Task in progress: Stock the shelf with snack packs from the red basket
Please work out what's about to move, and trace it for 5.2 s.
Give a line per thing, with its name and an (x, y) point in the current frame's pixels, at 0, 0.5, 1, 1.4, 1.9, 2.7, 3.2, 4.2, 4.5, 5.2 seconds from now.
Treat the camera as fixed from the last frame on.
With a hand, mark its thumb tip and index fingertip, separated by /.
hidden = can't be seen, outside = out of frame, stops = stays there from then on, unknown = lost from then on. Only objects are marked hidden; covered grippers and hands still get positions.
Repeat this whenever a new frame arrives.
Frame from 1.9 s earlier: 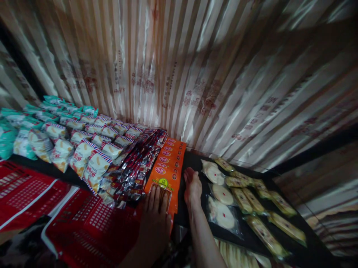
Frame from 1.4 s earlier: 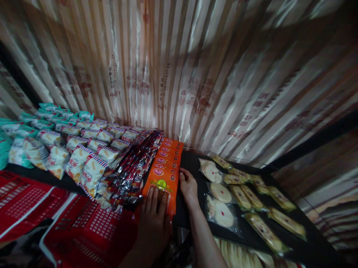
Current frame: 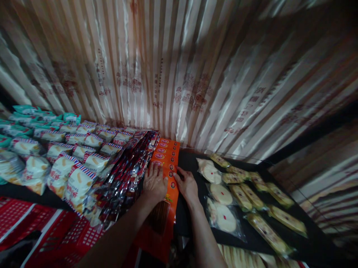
left hand: (165, 178)/(161, 167) (166, 176)/(162, 165) (167, 174)/(163, 164) (168, 176)/(163, 164) (168, 178)/(164, 165) (170, 208)/(168, 190) (169, 207)/(163, 190) (170, 220)/(169, 201) (166, 231)/(167, 209) (161, 229)/(159, 211)
right hand: (175, 174)/(177, 168) (177, 169)/(174, 170) (178, 168)/(175, 169) (178, 170)/(176, 169) (184, 173)/(180, 170) (184, 177)/(180, 174) (178, 181)/(177, 182) (182, 178)/(181, 183) (178, 186)/(181, 198) (177, 197)/(178, 209)

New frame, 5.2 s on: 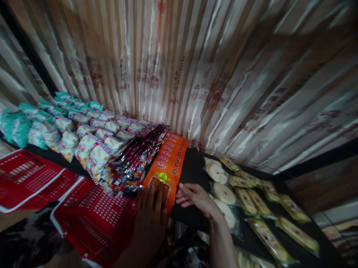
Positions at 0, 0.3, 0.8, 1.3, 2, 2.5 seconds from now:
red basket of snack packs: (246, 259) (246, 259) (246, 259) (246, 259) (246, 259) outside
left hand: (161, 207)/(161, 193) (165, 208)/(162, 193) (166, 223)/(167, 209) outside outside outside
right hand: (179, 183)/(179, 195) (179, 184)/(178, 196) (192, 165)/(191, 177) (220, 204)/(205, 211) unknown

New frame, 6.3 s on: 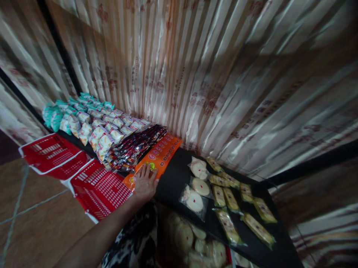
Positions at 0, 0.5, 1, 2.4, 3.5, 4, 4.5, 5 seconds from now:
orange snack packs: (155, 160) (155, 160) (152, 167) stops
wrapped round white cake: hidden hidden hidden (191, 171) (182, 162) (187, 158) (187, 153) (186, 150)
left hand: (157, 180)/(157, 170) (157, 179)/(157, 170) (173, 216)/(180, 213) (193, 168)/(190, 167) (178, 165)/(175, 162) (187, 164)/(185, 162) (188, 163)/(188, 156) (188, 160)/(190, 153)

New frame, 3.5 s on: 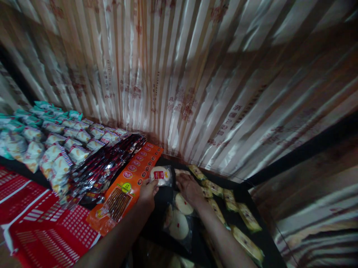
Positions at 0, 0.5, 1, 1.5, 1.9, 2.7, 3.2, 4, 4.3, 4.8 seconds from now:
wrapped round white cake: (161, 176) (166, 169) (167, 162) stops
wrapped round white cake: (182, 176) (182, 176) (182, 176) (182, 176) (182, 176) (181, 180) (166, 185) (162, 171) (162, 169) (161, 168)
left hand: (156, 180)/(153, 178) (166, 176)/(164, 175) (168, 175)/(167, 166) (169, 171)/(170, 163) (171, 178)/(174, 171) (171, 180)/(171, 175) (162, 185)/(157, 177) (161, 188)/(161, 175) (160, 184)/(162, 172) (159, 183)/(164, 171)
right hand: (178, 182)/(175, 179) (173, 170)/(175, 166) (174, 161)/(176, 154) (173, 159)/(175, 154) (183, 167)/(182, 164) (189, 181)/(188, 174) (176, 198)/(168, 193) (168, 174)/(167, 168) stops

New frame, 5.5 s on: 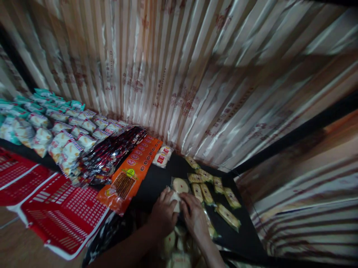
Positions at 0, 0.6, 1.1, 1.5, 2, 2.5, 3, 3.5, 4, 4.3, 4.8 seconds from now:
wrapped round white cake: (180, 186) (180, 186) (176, 188) (176, 192) (164, 185) (162, 178) (158, 169) stops
wrapped round white cake: (175, 202) (171, 208) (170, 207) (169, 208) (169, 208) (169, 208) (169, 208) (169, 208) (170, 208) (168, 210) (167, 203)
left hand: (176, 214)/(179, 203) (165, 218)/(172, 212) (163, 222)/(170, 211) (167, 213)/(172, 195) (158, 188)/(161, 183) (155, 186)/(154, 176) (156, 185)/(159, 172) (154, 181)/(158, 171) (167, 217)/(171, 203) (165, 222)/(170, 208) (162, 209)/(164, 204)
right hand: (183, 202)/(179, 195) (187, 210)/(181, 199) (186, 199)/(180, 196) (189, 195)/(182, 193) (175, 184)/(181, 173) (169, 176)/(173, 169) (165, 167)/(169, 162) (164, 167)/(169, 161) (180, 196)/(177, 189) (177, 217)/(173, 208) (175, 211)/(175, 199)

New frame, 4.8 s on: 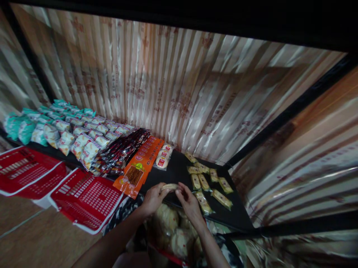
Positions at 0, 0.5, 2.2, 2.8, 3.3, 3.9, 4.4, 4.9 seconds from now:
wrapped round white cake: (171, 188) (162, 180) (158, 169) stops
wrapped round white cake: hidden hidden (179, 239) (178, 237) (177, 214) (169, 207) (160, 191) (158, 181)
left hand: (167, 190)/(169, 188) (157, 182)/(157, 176) (173, 238)/(177, 239) (172, 228)/(173, 224) (166, 216)/(170, 211) (157, 210)/(163, 201) (152, 200)/(157, 191) (153, 190)/(156, 179)
right hand: (178, 190)/(177, 184) (165, 181)/(167, 183) (187, 234)/(183, 225) (185, 226)/(183, 229) (189, 218)/(189, 207) (178, 203)/(181, 196) (168, 192)/(171, 187) (162, 183)/(168, 177)

